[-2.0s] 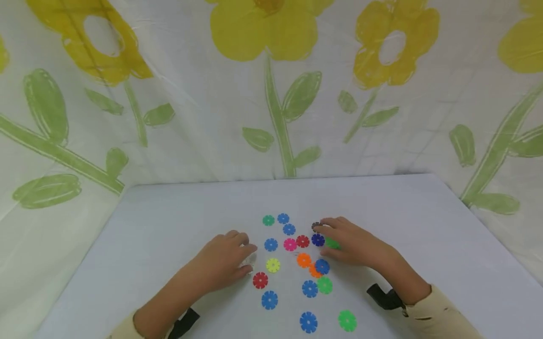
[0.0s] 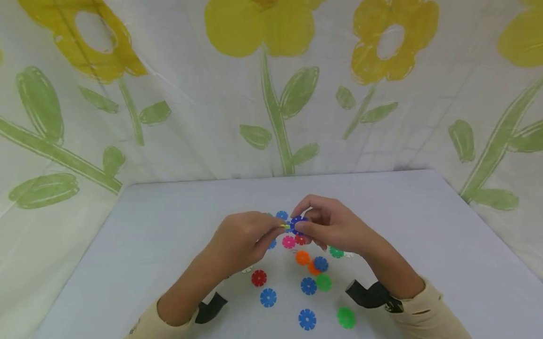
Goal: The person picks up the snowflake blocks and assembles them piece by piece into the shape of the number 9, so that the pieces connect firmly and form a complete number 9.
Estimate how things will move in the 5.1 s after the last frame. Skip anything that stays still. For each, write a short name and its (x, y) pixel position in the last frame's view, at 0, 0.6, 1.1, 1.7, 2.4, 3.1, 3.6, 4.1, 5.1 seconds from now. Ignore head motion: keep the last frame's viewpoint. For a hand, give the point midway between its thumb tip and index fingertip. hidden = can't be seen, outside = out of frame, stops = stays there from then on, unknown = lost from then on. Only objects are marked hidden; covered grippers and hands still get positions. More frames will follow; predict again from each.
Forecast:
yellow snowflake block: (284, 226) (286, 232) (287, 232) (271, 221) (275, 223) (269, 218) (268, 224) stops
dark blue snowflake block: (298, 225) (294, 233) (292, 233) (281, 221) stops
pink snowflake block: (288, 242) (288, 242) (288, 242) (288, 242) (292, 244) (294, 214) (292, 214) stops
left hand: (281, 233) (280, 237) (277, 236) (267, 227) stops
right hand: (293, 225) (288, 229) (286, 230) (285, 239) (288, 243) (286, 221) (284, 217) stops

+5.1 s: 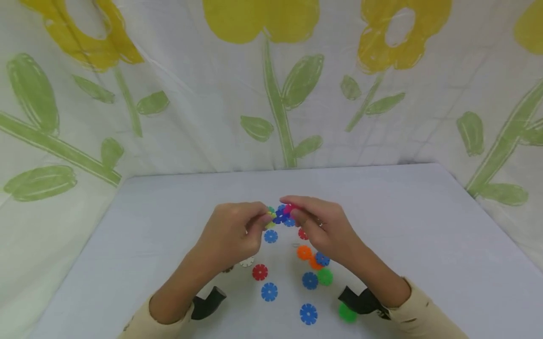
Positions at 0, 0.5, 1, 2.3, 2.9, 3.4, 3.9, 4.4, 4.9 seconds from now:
yellow snowflake block: (271, 220) (274, 212) (266, 241) (257, 229) (264, 249) hidden hidden hidden hidden
dark blue snowflake block: (282, 215) (286, 208) (272, 236) (262, 225) (269, 242) hidden hidden hidden hidden
pink snowflake block: (290, 210) (298, 203) (283, 222) (268, 214) (279, 230) (285, 230) stops
orange snowflake block: (305, 252) (305, 252) (305, 252) (303, 251) (299, 224) (297, 233) stops
left hand: (266, 221) (269, 210) (277, 225) (264, 218) (272, 235) (277, 237) (277, 230) stops
right hand: (283, 210) (294, 201) (283, 221) (298, 254) (293, 216) (289, 223) stops

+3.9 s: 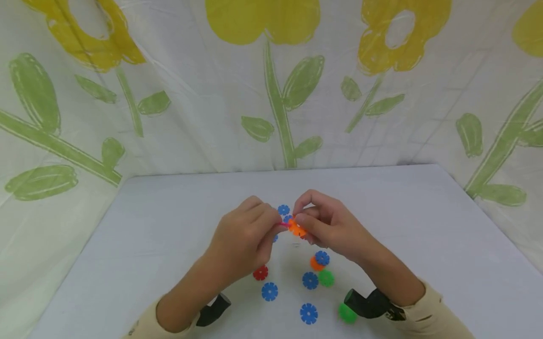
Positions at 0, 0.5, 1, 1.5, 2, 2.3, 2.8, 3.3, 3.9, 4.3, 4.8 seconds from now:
dark blue snowflake block: hidden hidden hidden hidden (266, 229) (261, 233) (250, 226) (251, 228) (251, 227) (254, 231) hidden
pink snowflake block: (284, 224) (286, 229) (285, 227) (284, 227) (272, 229) (269, 228) (261, 221) (262, 222) (262, 219) (264, 222) (265, 226)
orange snowflake block: (298, 227) (299, 230) (297, 230) (295, 229) (284, 230) (283, 230) (275, 224) (277, 223) (276, 219) (280, 224) (280, 228)
orange snowflake block: (316, 264) (316, 264) (316, 264) (316, 264) (316, 264) (316, 264) (316, 264) (314, 262) (298, 217) (296, 222) (295, 225)
right hand: (292, 220) (295, 224) (292, 223) (289, 222) (280, 220) (281, 219) (309, 263) (311, 266) (293, 227) (290, 235) (290, 238)

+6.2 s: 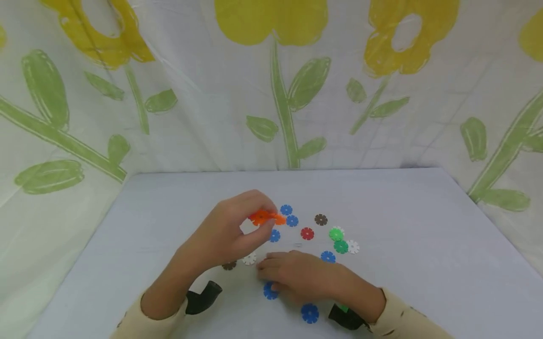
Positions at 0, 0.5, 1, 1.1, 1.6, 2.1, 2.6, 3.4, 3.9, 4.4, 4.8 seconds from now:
yellow snowflake block: hidden (276, 247) (269, 262) (268, 265) (272, 278) (268, 287) (269, 293) (250, 266) (247, 266) (248, 264) hidden
dark blue snowflake block: hidden (268, 244) (264, 255) (263, 256) (267, 267) (264, 274) (265, 278) hidden hidden hidden hidden
pink snowflake block: (270, 232) (268, 234) (259, 243) (259, 244) (261, 251) (260, 255) (263, 261) hidden hidden hidden hidden
orange snowflake block: (259, 218) (262, 225) (266, 233) (266, 233) (268, 238) (267, 242) (268, 247) (263, 229) (263, 231) (260, 231) (255, 226)
orange snowflake block: (276, 218) (277, 215) (275, 219) (275, 219) (277, 225) (278, 230) (281, 236) (277, 219) (275, 222) (273, 221) (268, 217)
red snowflake block: (278, 271) (285, 271) (283, 253) (284, 240) (293, 218) (292, 222) (292, 229) (290, 222) (292, 227) (289, 227) (283, 219)
red snowflake block: (307, 234) (307, 234) hidden hidden hidden hidden hidden hidden (307, 233) (309, 233) (298, 217)
left hand: (271, 222) (272, 221) (271, 221) (270, 221) (271, 227) (272, 230) (278, 232) (291, 227) (292, 231) (289, 230) (285, 222)
right hand: (262, 284) (279, 276) (279, 257) (280, 246) (287, 226) (285, 230) (288, 233) (289, 220) (302, 238) (304, 239) (291, 225)

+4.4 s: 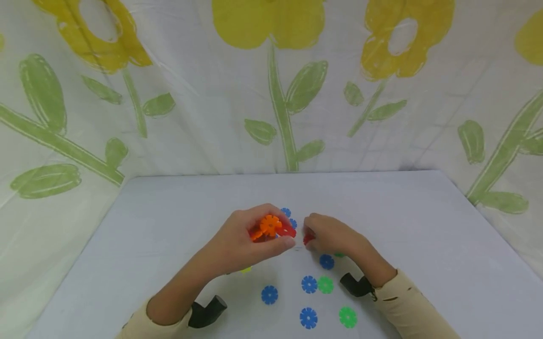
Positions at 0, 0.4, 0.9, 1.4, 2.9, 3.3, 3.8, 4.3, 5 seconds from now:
yellow snowflake block: (245, 269) hidden hidden hidden (256, 240) (262, 245) (265, 268) (275, 318) (267, 327)
dark blue snowflake block: hidden hidden hidden hidden (245, 237) (251, 243) (253, 264) (264, 308) (254, 313)
pink snowflake block: hidden hidden hidden hidden (238, 231) (240, 237) (241, 257) (252, 294) (245, 296)
orange snowflake block: (257, 235) (252, 230) (250, 228) (256, 234) (234, 230) (238, 230) (237, 246) (252, 278) (245, 278)
orange snowflake block: (270, 225) (265, 221) (262, 219) (265, 226) (228, 212) (240, 220) (235, 232) (251, 258) (250, 262)
red snowflake block: (287, 231) (280, 223) (279, 219) (281, 225) hidden hidden (241, 222) (261, 244) (242, 227)
red snowflake block: (308, 236) (296, 220) (296, 217) (296, 219) (256, 203) (253, 202) (250, 205) (274, 232) (273, 236)
brown snowflake block: (319, 223) (319, 223) (319, 223) (319, 223) (319, 223) (319, 224) (309, 214) (290, 227) (286, 234)
left hand: (287, 234) (282, 226) (280, 224) (285, 231) (247, 205) (245, 207) (243, 210) (266, 233) (269, 232)
right hand: (302, 243) (289, 229) (287, 226) (290, 228) (315, 218) (317, 229) (304, 221) (287, 234) (281, 242)

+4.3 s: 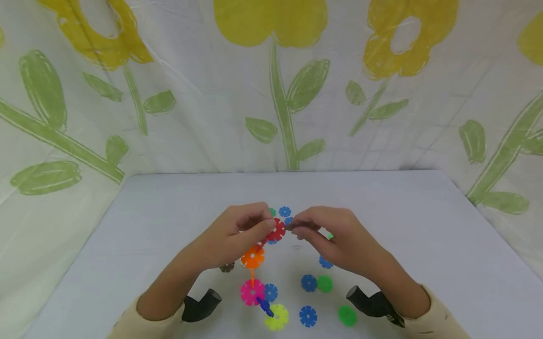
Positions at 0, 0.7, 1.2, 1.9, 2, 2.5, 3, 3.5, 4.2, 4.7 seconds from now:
yellow snowflake block: (276, 316) (268, 325) (238, 262) (230, 252) (229, 252) (230, 249) (241, 256) (252, 263) (252, 256) (252, 250)
dark blue snowflake block: (265, 306) (255, 311) (227, 256) (218, 254) (217, 253) (219, 251) (231, 259) (243, 266) (243, 259) (243, 254)
pink snowflake block: (253, 292) (246, 294) (224, 248) hidden hidden hidden hidden hidden hidden hidden
red snowflake block: (262, 242) (243, 225) (229, 212) (219, 219) (219, 219) (222, 220) (236, 229) (245, 234) (243, 236) (238, 237)
red snowflake block: (275, 230) (274, 234) (244, 206) (237, 212) (236, 211) (237, 214) (250, 221) (257, 226) (256, 226) (244, 225)
brown snowflake block: (294, 225) (290, 232) (262, 214) (253, 219) (252, 219) (254, 217) (268, 225) (274, 227) (271, 227) (252, 220)
brown snowflake block: (227, 266) (227, 266) (227, 266) (230, 266) (236, 271) (267, 265) (285, 227) (292, 225) (290, 223) (271, 221)
left hand: (267, 232) (271, 231) (251, 211) (254, 222) (253, 221) (254, 221) (268, 230) (277, 235) (279, 234) (261, 225)
right hand: (288, 233) (282, 241) (264, 249) (230, 270) (232, 275) (264, 271) (288, 239) (291, 242) (285, 240) (291, 274)

